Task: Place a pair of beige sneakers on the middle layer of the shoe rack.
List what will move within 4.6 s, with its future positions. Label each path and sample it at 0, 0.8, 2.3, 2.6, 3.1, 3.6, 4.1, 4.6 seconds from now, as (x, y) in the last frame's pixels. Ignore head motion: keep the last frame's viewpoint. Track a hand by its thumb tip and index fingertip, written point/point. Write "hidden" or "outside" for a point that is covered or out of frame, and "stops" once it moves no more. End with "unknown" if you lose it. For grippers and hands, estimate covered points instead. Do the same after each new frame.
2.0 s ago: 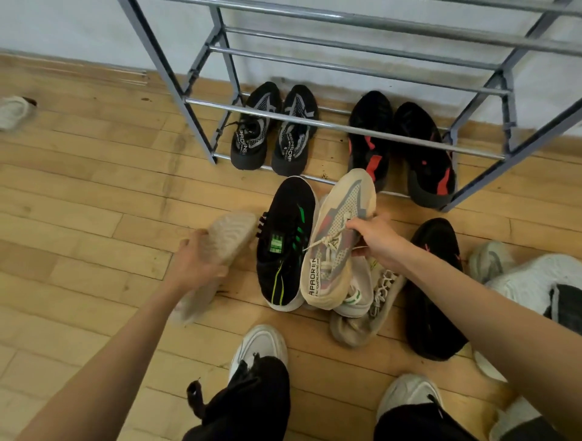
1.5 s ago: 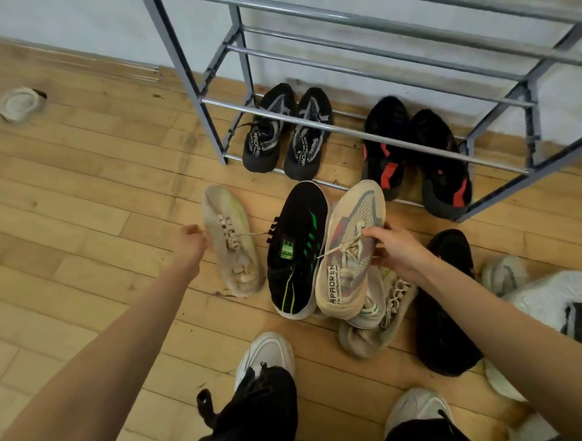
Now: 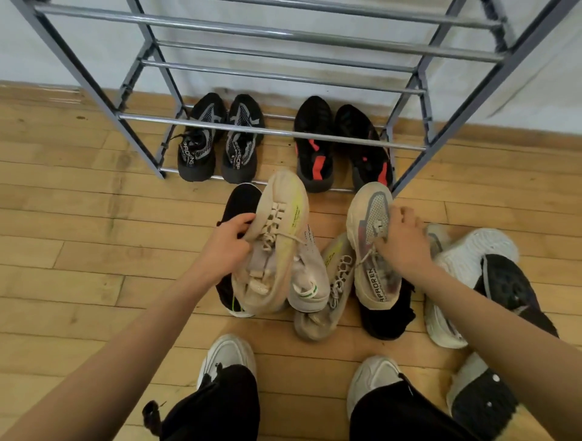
beige sneaker with yellow-green mark: (273, 242) (278, 243) (252, 219) (254, 226) (255, 232) (240, 230) (245, 231) (251, 223)
beige sneaker with yellow-green mark: (329, 291) (340, 287) (394, 224) (312, 220) (306, 237) (272, 207) (193, 227) (178, 219)
left hand: (249, 244)/(255, 212) (258, 241)/(264, 215) (234, 221)/(246, 199) (239, 228)/(247, 209) (252, 256)/(238, 236) (270, 230)/(259, 214) (185, 254)/(187, 239) (162, 261)/(170, 232)
right hand: (376, 236)/(388, 214) (356, 294)/(344, 293) (396, 191)/(394, 192) (334, 238)/(332, 235) (295, 260)/(306, 253) (285, 230)/(287, 239) (243, 255)/(257, 256) (277, 262)/(271, 248)

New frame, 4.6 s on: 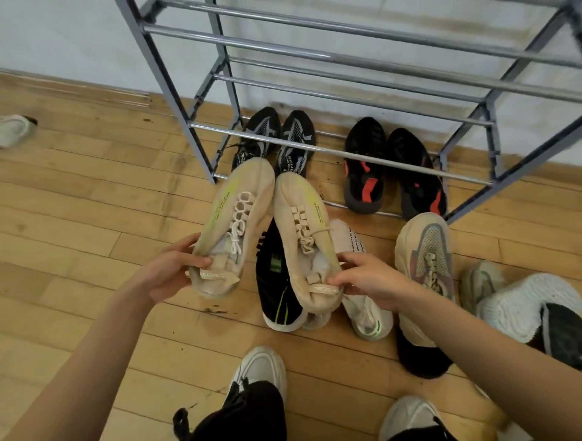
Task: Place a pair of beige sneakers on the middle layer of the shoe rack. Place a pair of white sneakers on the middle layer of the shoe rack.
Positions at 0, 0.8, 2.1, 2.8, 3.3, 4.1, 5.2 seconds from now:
beige sneaker with yellow-green mark: (307, 242) (300, 102) (290, 100) stops
beige sneaker with yellow-green mark: (233, 227) (241, 107) (241, 92) stops
white sneaker with black lettering: (526, 305) (526, 305) (526, 305) (526, 305) (540, 306) (510, 249) (338, 250)
left hand: (213, 266)/(222, 238) (225, 123)/(218, 118) (217, 104)/(219, 89) (411, 224)/(419, 206) (451, 314)/(456, 277) (476, 260)/(470, 267) (331, 313)/(329, 280)
right hand: (323, 282)/(318, 266) (305, 129)/(302, 118) (290, 120)/(289, 122) (442, 208)/(440, 200) (489, 292)/(545, 297) (509, 269)/(493, 246) (374, 270)/(372, 267)

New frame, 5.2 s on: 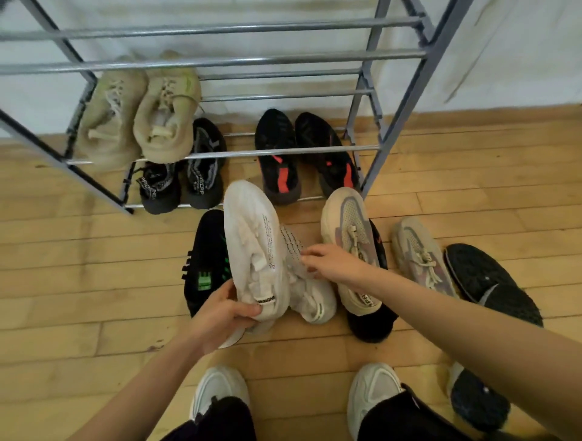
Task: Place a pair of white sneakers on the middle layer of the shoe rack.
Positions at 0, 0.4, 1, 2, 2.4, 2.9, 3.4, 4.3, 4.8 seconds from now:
white sneaker with black lettering: (256, 250) (221, 250) (278, 256) (274, 265) (276, 264) (275, 258) (298, 170) (332, 108) (332, 107)
white sneaker with black lettering: (252, 285) (252, 285) (252, 285) (252, 285) (230, 276) (222, 278) (224, 188) (273, 108) (275, 107)
black sneaker with green labels: (207, 268) (207, 268) (207, 268) (162, 290) stops
left hand: (264, 313)/(260, 281) (229, 311)/(227, 282) (281, 311)/(275, 282) (148, 311)/(150, 303) (254, 299)/(218, 282) (239, 321)/(227, 299) (231, 247)/(221, 218) (263, 128)/(267, 123) (266, 123)/(268, 121)
right hand: (298, 258)/(301, 255) (300, 273)/(301, 269) (302, 242)/(301, 252) (286, 274)/(291, 239) (287, 268)/(292, 238) (299, 279)/(297, 264) (323, 213)/(319, 186) (353, 102)/(351, 102) (359, 101)/(352, 108)

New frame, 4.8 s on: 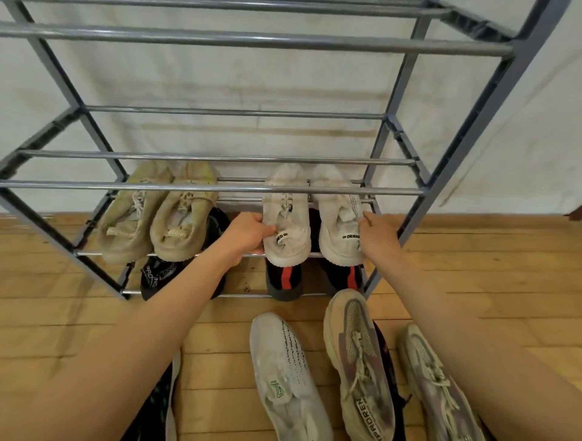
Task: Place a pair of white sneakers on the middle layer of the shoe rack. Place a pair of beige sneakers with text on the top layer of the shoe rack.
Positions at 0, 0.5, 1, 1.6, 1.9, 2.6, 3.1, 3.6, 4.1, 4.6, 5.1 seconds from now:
beige sneaker with text and grey-pink panels: (359, 368) (359, 368) (359, 368) (365, 356) (362, 364) (324, 367) (251, 379) (155, 268) (109, 168) (72, 142) (61, 132)
beige sneaker with text and grey-pink panels: (438, 386) (438, 386) (438, 386) (444, 392) (412, 362) (373, 359) (306, 367) (249, 251) (217, 161) (160, 137) (150, 134)
left hand: (277, 229)/(278, 225) (317, 287)/(313, 262) (407, 413)/(410, 389) (402, 419)/(399, 396) (364, 400)/(340, 356) (328, 430)/(318, 399) outside/(247, 411) (160, 351)/(153, 306) (80, 209)/(82, 190) (31, 148)/(37, 157) (4, 140)/(23, 158)
right hand: (364, 214)/(357, 216) (360, 274)/(364, 246) (432, 376)/(451, 359) (412, 401)/(439, 364) (382, 373)/(420, 332) (378, 406)/(385, 351) (334, 420)/(327, 352) (277, 321)/(287, 261) (225, 189)/(233, 159) (142, 137)/(164, 137) (139, 136)/(152, 127)

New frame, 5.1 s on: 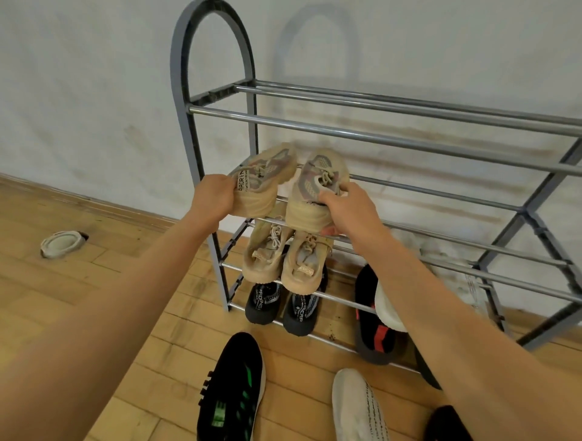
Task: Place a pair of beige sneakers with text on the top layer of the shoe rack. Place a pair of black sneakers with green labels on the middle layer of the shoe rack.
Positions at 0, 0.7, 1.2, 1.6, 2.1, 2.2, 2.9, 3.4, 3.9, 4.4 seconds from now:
left hand: (229, 178)/(236, 192) (233, 174)/(238, 195) (365, 296)/(364, 269) outside outside outside outside outside outside outside
right hand: (319, 193)/(326, 187) (308, 187)/(316, 190) (401, 274)/(406, 239) outside outside outside outside outside outside/(525, 436) outside

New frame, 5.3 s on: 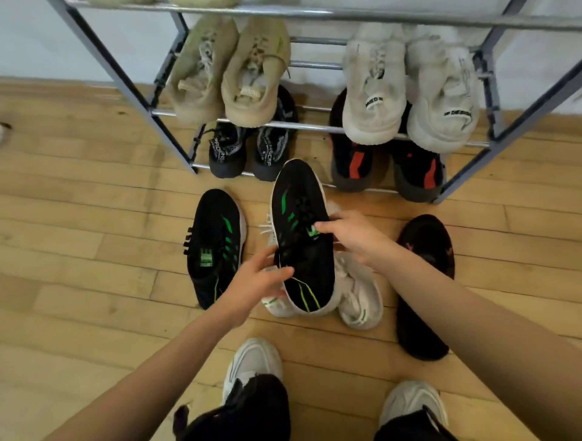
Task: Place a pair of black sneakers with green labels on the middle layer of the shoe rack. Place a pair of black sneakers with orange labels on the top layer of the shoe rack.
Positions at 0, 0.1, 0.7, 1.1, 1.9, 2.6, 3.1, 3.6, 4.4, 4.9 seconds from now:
black sneaker with green labels: (216, 247) (216, 247) (224, 253) (218, 251) (287, 163) outside outside outside stops
black sneaker with green labels: (303, 236) (284, 233) (169, 255) (164, 256) (195, 170) (340, 18) outside outside outside outside
left hand: (293, 269)/(281, 242) (278, 272)/(268, 244) (168, 281)/(169, 262) (164, 283)/(164, 262) (196, 232)/(188, 192) (311, 60)/(311, 28) outside outside (380, 137)/(369, 80) (359, 300)/(353, 268)
right hand: (312, 226)/(311, 223) (296, 224)/(295, 220) (224, 253)/(236, 248) (210, 285)/(231, 249) (290, 229)/(320, 151) (518, 22)/outside outside outside (539, 110)/(541, 71) (413, 293)/(453, 275)

